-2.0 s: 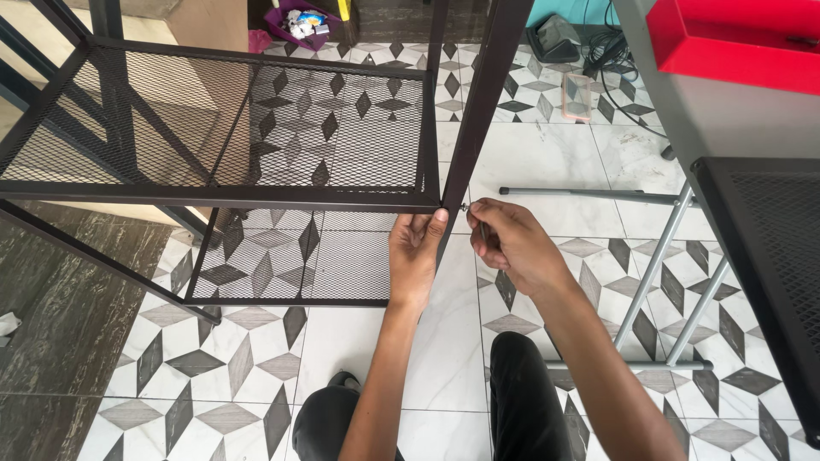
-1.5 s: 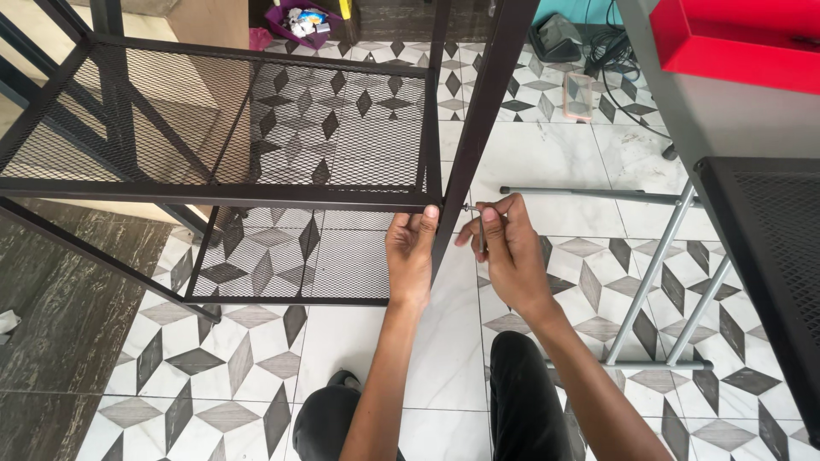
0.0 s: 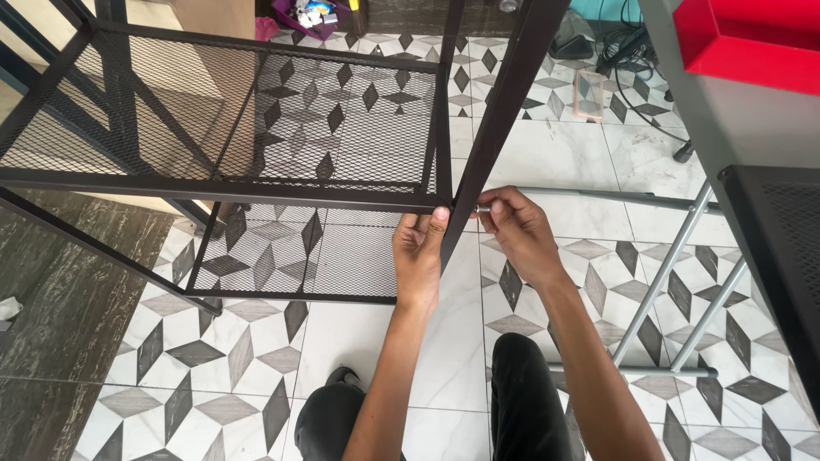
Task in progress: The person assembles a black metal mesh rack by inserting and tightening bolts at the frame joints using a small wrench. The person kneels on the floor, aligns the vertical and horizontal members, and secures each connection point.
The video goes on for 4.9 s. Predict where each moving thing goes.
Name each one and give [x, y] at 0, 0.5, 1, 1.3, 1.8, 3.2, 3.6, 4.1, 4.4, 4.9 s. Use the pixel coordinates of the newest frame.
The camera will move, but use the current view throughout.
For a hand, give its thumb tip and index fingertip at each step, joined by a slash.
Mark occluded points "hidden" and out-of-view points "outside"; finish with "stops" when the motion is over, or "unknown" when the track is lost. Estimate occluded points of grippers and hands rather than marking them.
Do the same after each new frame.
small silver hex wrench: [487, 211] [498, 212] [506, 208] [507, 207] [501, 209] [502, 214] stops
left hand: [443, 208]/[446, 204] [442, 209]/[443, 201] [444, 210]/[447, 204] [445, 208]/[449, 209] [442, 217]/[440, 211] [484, 225]/[493, 210] [480, 218]/[492, 211] [478, 220]/[493, 210] [484, 217]/[497, 208] [483, 214]/[498, 213]
right hand: [493, 203]/[478, 204] [502, 213]/[493, 208] [516, 207]/[508, 206] [518, 205]/[513, 207] [507, 208]/[511, 212] [505, 211]/[513, 223] [499, 221]/[516, 208] [514, 218]/[516, 219] [518, 219]/[511, 228] [515, 195]/[508, 210]

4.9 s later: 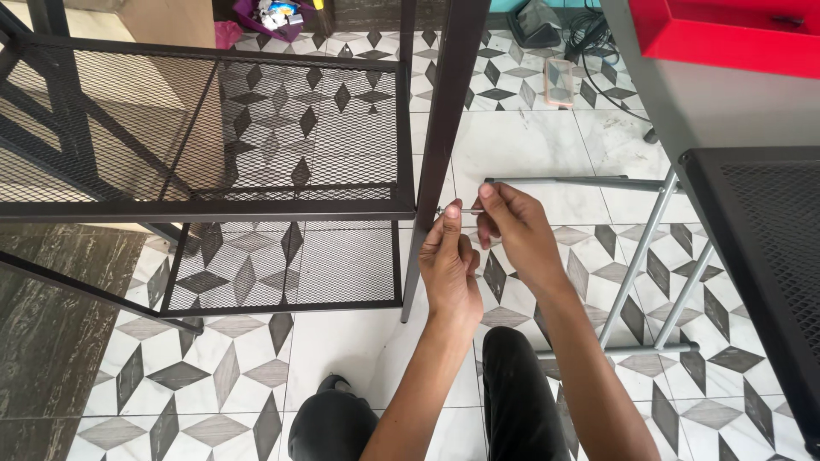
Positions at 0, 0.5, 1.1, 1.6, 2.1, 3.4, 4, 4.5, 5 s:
right hand: [482, 188]/[477, 203] [483, 205]/[488, 220] [484, 189]/[484, 208] [482, 204]/[491, 203] [486, 216]/[487, 217] [490, 175]/[483, 209] [481, 199]/[484, 236] [494, 169]/[482, 207] [478, 202]/[472, 211]

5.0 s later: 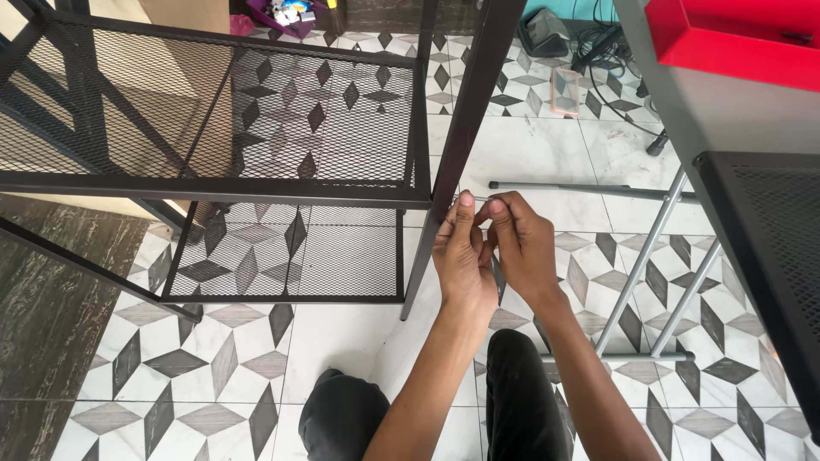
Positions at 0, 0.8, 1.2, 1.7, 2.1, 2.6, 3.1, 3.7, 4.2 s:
small silver hex wrench: [483, 199] [482, 207] [479, 208] [479, 206] [483, 208] [476, 211] [473, 206] [470, 210] [464, 214]
small dark bolt: [455, 200] [455, 206] [452, 207] [452, 205] [452, 209] [448, 206] [445, 206] [443, 205] [437, 205]
left hand: [464, 198]/[474, 208] [465, 206]/[472, 217] [466, 210]/[476, 201] [464, 207]/[476, 202] [465, 209]/[475, 204] [458, 207]/[471, 204] [455, 207]/[468, 204] [454, 206]/[464, 214] [448, 203]/[458, 209]
right hand: [493, 203]/[486, 213] [494, 211]/[493, 213] [493, 207]/[487, 231] [497, 190]/[504, 218] [490, 215]/[508, 200] [495, 201]/[488, 232] [492, 192]/[498, 226] [474, 211]/[486, 225] [478, 218]/[479, 245]

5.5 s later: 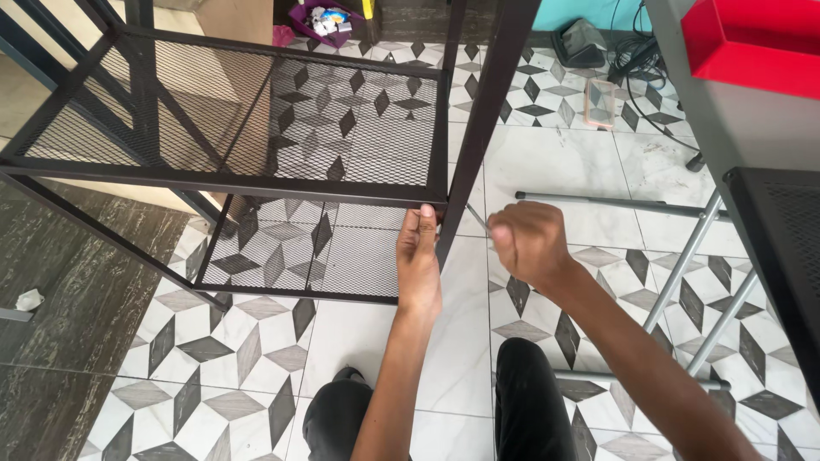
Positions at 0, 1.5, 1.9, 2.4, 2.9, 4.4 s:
black metal mesh rack: [254, 118] [257, 115] [256, 115] [251, 122] [254, 152] [354, 52]
small silver hex wrench: [479, 219] [483, 205] [487, 205] [510, 161] hidden [458, 131]
left hand: [428, 207]/[444, 205] [435, 206]/[433, 184] [437, 205]/[438, 189] [421, 215]/[440, 218] [352, 264]/[390, 279] [226, 137]/[269, 143]
right hand: [493, 221]/[507, 236] [520, 188]/[495, 223] [512, 191]/[515, 225] [531, 163]/[514, 180] [461, 107]/[443, 112] [482, 131]/[462, 141]

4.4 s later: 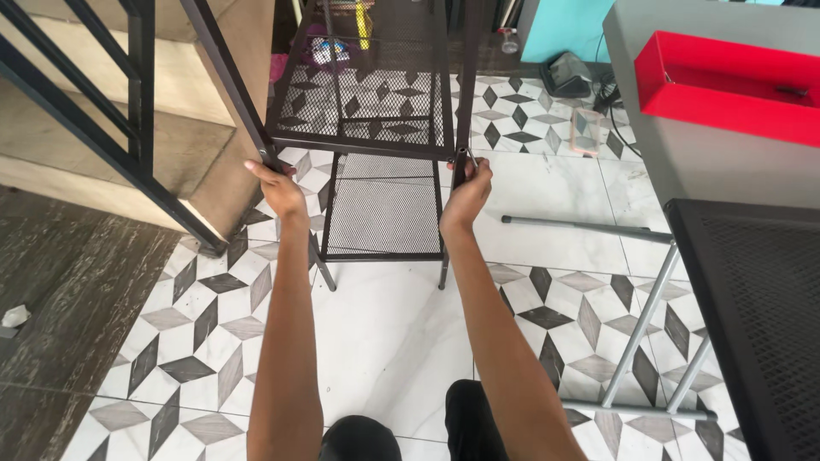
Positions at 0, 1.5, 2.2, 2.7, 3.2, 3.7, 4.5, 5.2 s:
black metal mesh rack: [369, 83] [251, 79] [251, 79] [251, 79] [403, 75] [389, 83] [385, 96] [378, 98]
small silver hex wrench: [466, 159] [400, 196] [411, 197] [418, 198] [417, 181] [416, 156] [420, 173] hidden
small dark bolt: hidden hidden hidden [473, 202] hidden hidden [475, 174] [462, 174]
left hand: [243, 158]/[283, 165] [402, 188]/[408, 191] [358, 207]/[368, 215] [432, 194]/[438, 199] [453, 155]/[450, 168] [447, 154]/[434, 157] [461, 163]/[442, 173] [460, 165]/[441, 177]
right hand: [489, 160]/[469, 169] [452, 151]/[451, 144] [444, 180]/[449, 181] [475, 206]/[473, 206] [493, 169]/[488, 165] [466, 175]/[466, 167] [473, 181]/[481, 188] [459, 177]/[472, 182]

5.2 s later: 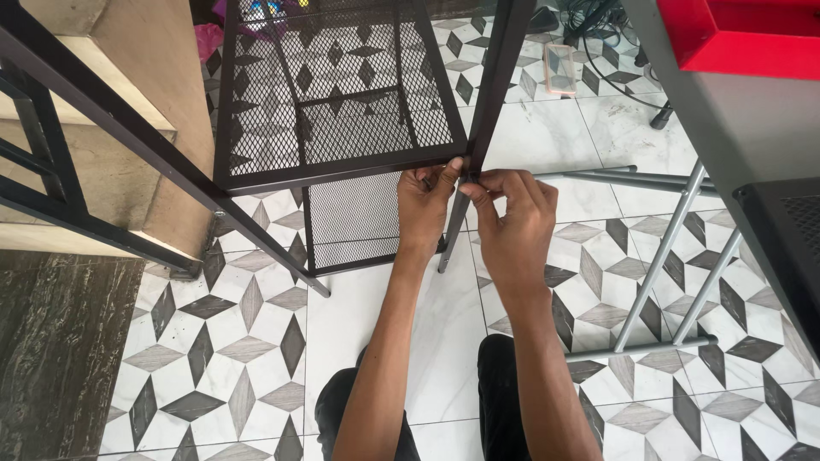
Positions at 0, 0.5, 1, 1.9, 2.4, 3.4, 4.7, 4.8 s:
black metal mesh rack: [336, 83] [334, 98] [330, 104] [328, 96] [325, 91] [329, 94] [347, 109] [349, 110]
small dark bolt: [466, 181] [467, 200] [459, 216] [460, 216] [460, 216] [471, 206] [508, 194] [510, 191]
left hand: [455, 160]/[434, 178] [456, 174]/[450, 181] [449, 190]/[442, 199] [437, 185]/[409, 210] [439, 185]/[410, 212] [441, 188]/[417, 211] [482, 165]/[485, 173] [481, 168]/[483, 175]
right hand: [464, 185]/[480, 189] [458, 205]/[476, 199] [451, 226]/[465, 197] [461, 219]/[475, 215] [463, 216]/[463, 224] [467, 221]/[483, 208] [515, 195]/[526, 195] [513, 196]/[525, 197]

